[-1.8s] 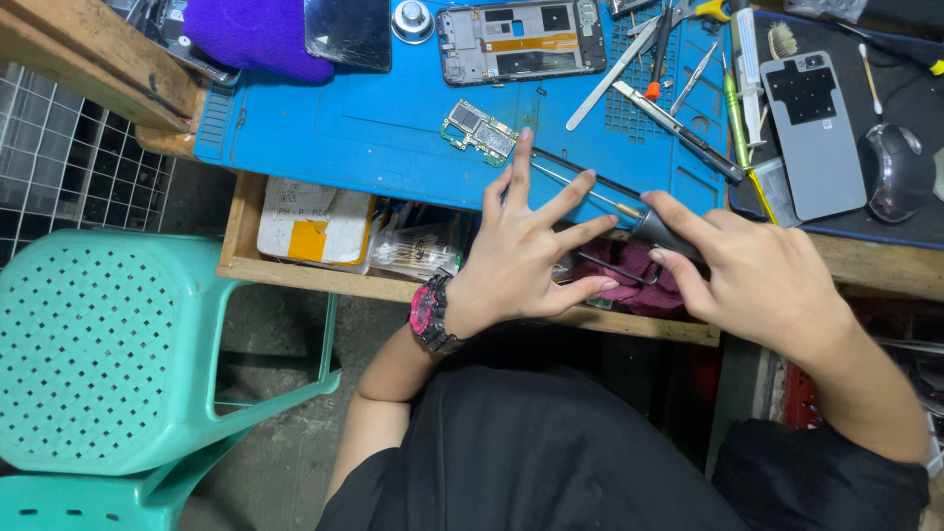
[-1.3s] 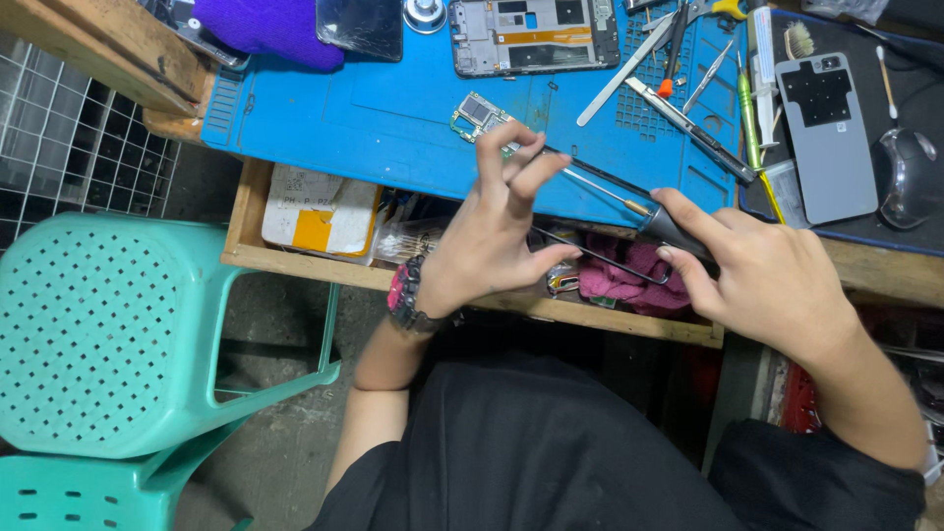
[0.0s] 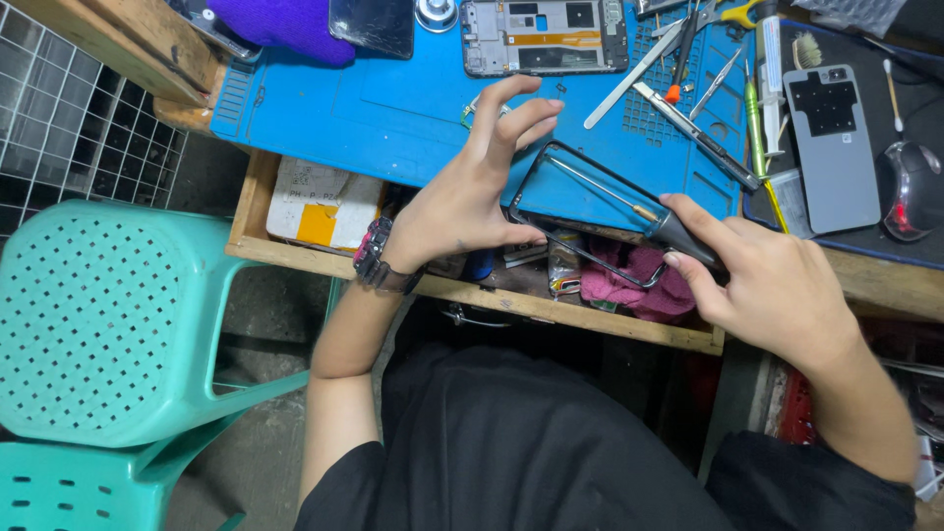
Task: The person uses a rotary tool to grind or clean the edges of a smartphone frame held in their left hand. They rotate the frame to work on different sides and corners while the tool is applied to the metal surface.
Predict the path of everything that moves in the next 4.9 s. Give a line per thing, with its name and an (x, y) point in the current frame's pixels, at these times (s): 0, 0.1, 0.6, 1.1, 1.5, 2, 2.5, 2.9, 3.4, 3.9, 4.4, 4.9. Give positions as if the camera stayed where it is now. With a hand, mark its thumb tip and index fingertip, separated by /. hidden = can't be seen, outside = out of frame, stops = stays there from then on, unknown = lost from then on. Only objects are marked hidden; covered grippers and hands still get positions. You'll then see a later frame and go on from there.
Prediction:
black rotary tool with thin metal bit: (676, 233) (675, 233) (696, 235) (668, 234) (668, 235) (667, 236) (665, 236) (660, 239) (658, 247) (654, 246) (655, 254) (659, 245)
left hand: (544, 246)/(547, 99) (542, 245)/(549, 109) (554, 251)/(556, 115) (552, 248)/(556, 113) (551, 247)/(555, 114) (550, 249)/(557, 116) (550, 248)/(550, 118) stops
right hand: (672, 262)/(668, 198) (672, 261)/(667, 198) (687, 260)/(684, 195) (668, 260)/(658, 199) (666, 259)/(657, 198) (664, 262)/(655, 202) (664, 261)/(657, 203) (661, 264)/(652, 207) (660, 272)/(647, 216) (656, 271)/(643, 214) (655, 280)/(644, 221) (657, 268)/(650, 213)

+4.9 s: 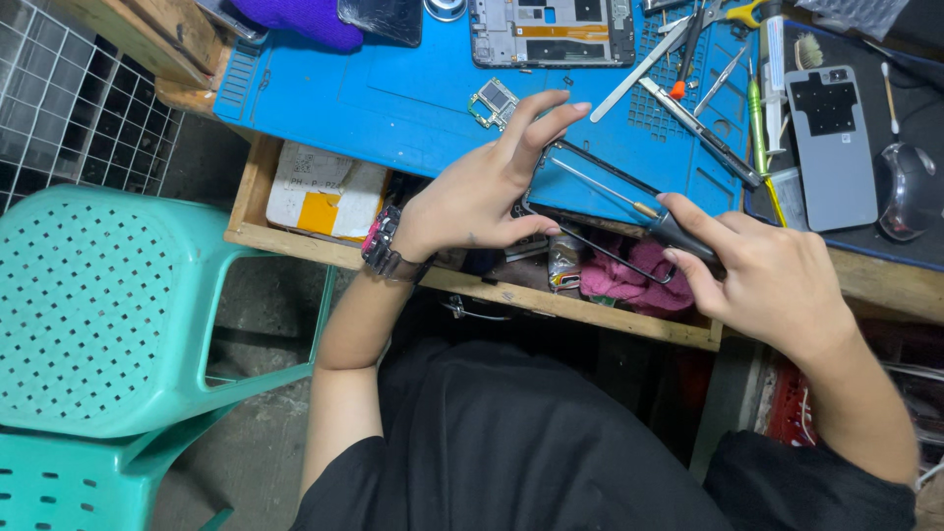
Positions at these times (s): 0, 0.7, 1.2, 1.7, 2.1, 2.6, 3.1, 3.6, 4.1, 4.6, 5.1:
black rotary tool with thin metal bit: (674, 230) (669, 237) (672, 235) (677, 249) (682, 257) (684, 252) (675, 248) (660, 269) (668, 279) (680, 257) (724, 231)
hollow black smartphone frame: (606, 211) (604, 209) (608, 219) (608, 219) (608, 219) (608, 219) (616, 219) (613, 214) (619, 218) (609, 225) (610, 236)
left hand: (560, 236)/(573, 101) (560, 234)/(572, 100) outside outside outside (539, 196)/(528, 186) (568, 250)/(558, 91) (574, 159)/(642, 145) (582, 178)/(665, 145) (531, 222)/(619, 99) (531, 213)/(613, 98)
right hand: (671, 253)/(666, 198) (669, 263)/(660, 204) (670, 264)/(665, 200) (675, 275)/(672, 212) (677, 282)/(678, 220) (680, 277)/(677, 218) (676, 273)/(669, 217) (666, 294)/(649, 237) (675, 299)/(654, 247) (693, 274)/(663, 227) (721, 255)/(714, 195)

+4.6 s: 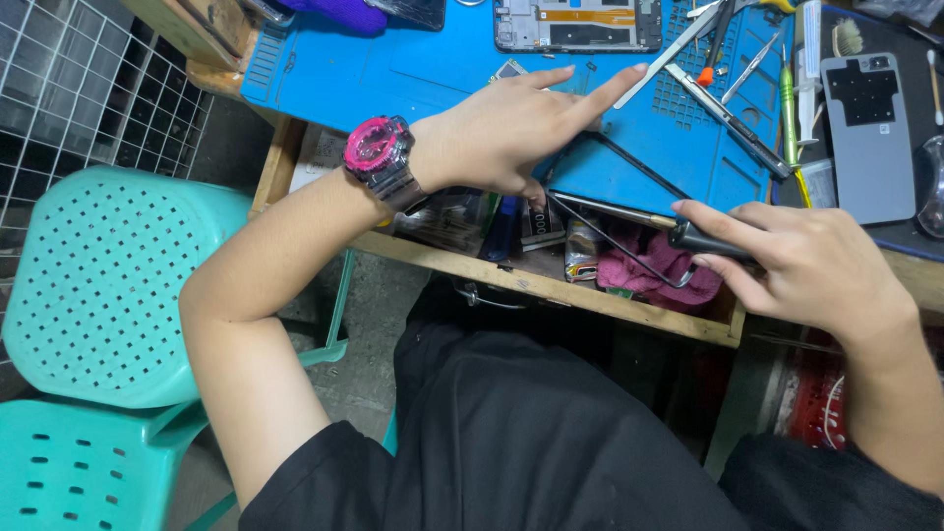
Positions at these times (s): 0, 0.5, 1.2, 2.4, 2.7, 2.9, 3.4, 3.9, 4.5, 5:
black rotary tool with thin metal bit: (696, 239) (745, 210) (699, 221) (765, 213) (749, 193) (751, 185) (734, 180) (736, 223) (726, 221) (709, 225)
hollow black smartphone frame: (624, 208) (624, 220) (621, 217) (597, 177) (604, 167) (603, 161) (593, 160) (589, 184) stops
left hand: (542, 200)/(637, 66) (543, 192)/(631, 68) (556, 195)/(646, 65) (504, 234)/(555, 222) (514, 222)/(560, 207) (568, 238)/(563, 182) (574, 222)/(526, 139) (558, 239)/(520, 148) (561, 236)/(523, 145) (563, 236)/(527, 144)
right hand: (709, 257)/(680, 207) (740, 237)/(735, 172) (700, 242)/(686, 186) (754, 237)/(766, 173) (738, 210)/(754, 147) (741, 202)/(761, 140) (725, 200)/(742, 134) (727, 245)/(746, 183) (716, 244)/(735, 186) (700, 247)/(712, 189)

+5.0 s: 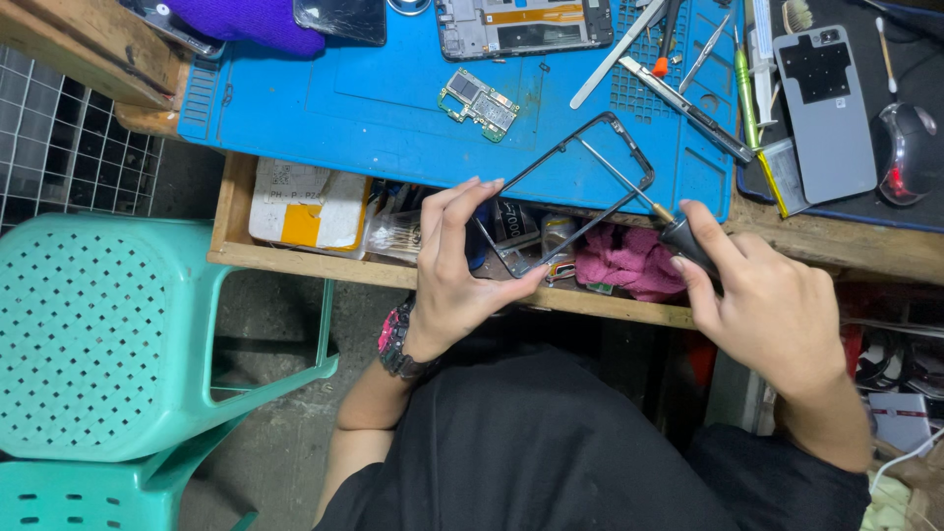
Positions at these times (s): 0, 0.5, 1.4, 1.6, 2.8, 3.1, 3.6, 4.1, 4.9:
hollow black smartphone frame: (562, 196) (565, 197) (568, 192) (569, 191) (576, 183) stops

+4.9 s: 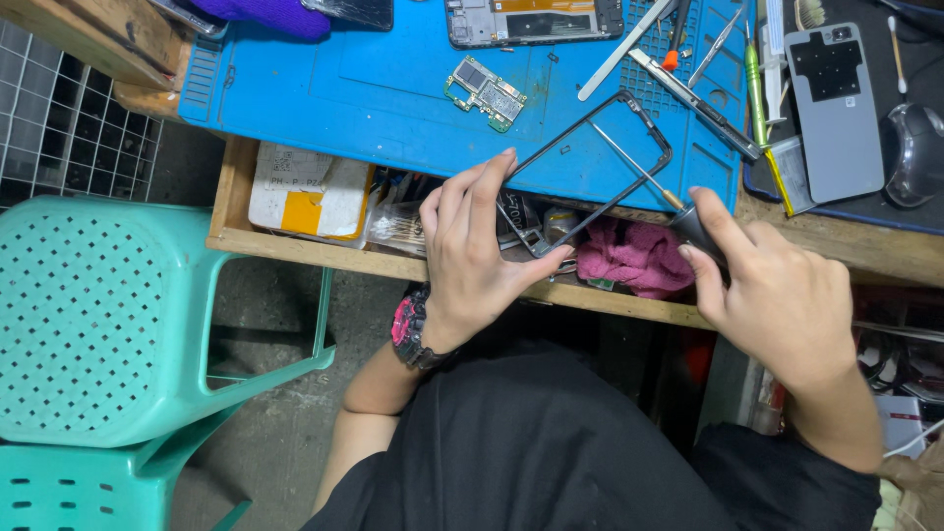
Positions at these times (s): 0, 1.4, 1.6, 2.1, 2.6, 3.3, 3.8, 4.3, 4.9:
black rotary tool with thin metal bit: (695, 227) (705, 284) (721, 332) (716, 393) (722, 402) (791, 258) (704, 197) (706, 213) (693, 223)
hollow black smartphone frame: (583, 177) (588, 140) (588, 140) (588, 140) (588, 140) (588, 140) (590, 127) (595, 148) (592, 154)
left hand: (561, 251)/(504, 150) (571, 235)/(602, 192) (556, 304)/(576, 280) (535, 373)/(548, 355) (551, 367)/(550, 362) (536, 279)/(521, 266) (567, 205)/(511, 96) (564, 217)/(518, 105) (565, 224)/(513, 116)
right hand: (688, 250)/(698, 191) (707, 313)/(702, 246) (730, 363)/(712, 296) (725, 426)/(704, 367) (730, 442)/(714, 379) (777, 280)/(818, 217) (694, 219)/(715, 153) (705, 240)/(718, 172) (692, 250)/(705, 182)

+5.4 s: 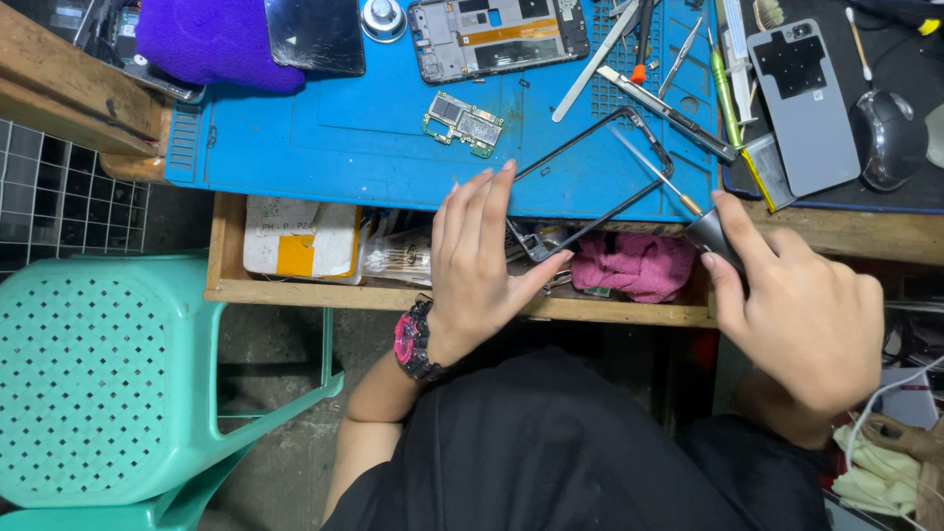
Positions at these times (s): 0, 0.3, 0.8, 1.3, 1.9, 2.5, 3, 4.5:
hollow black smartphone frame: (583, 184) (588, 186) (594, 186) (593, 184) (595, 186) (596, 185) (596, 187) (607, 189)
left hand: (565, 254)/(505, 165) (576, 255)/(515, 171) (583, 257)/(524, 174) (583, 254)/(525, 172) (585, 256)/(527, 171) (586, 255)/(527, 170) (586, 256)/(527, 172) (600, 262)/(538, 173)

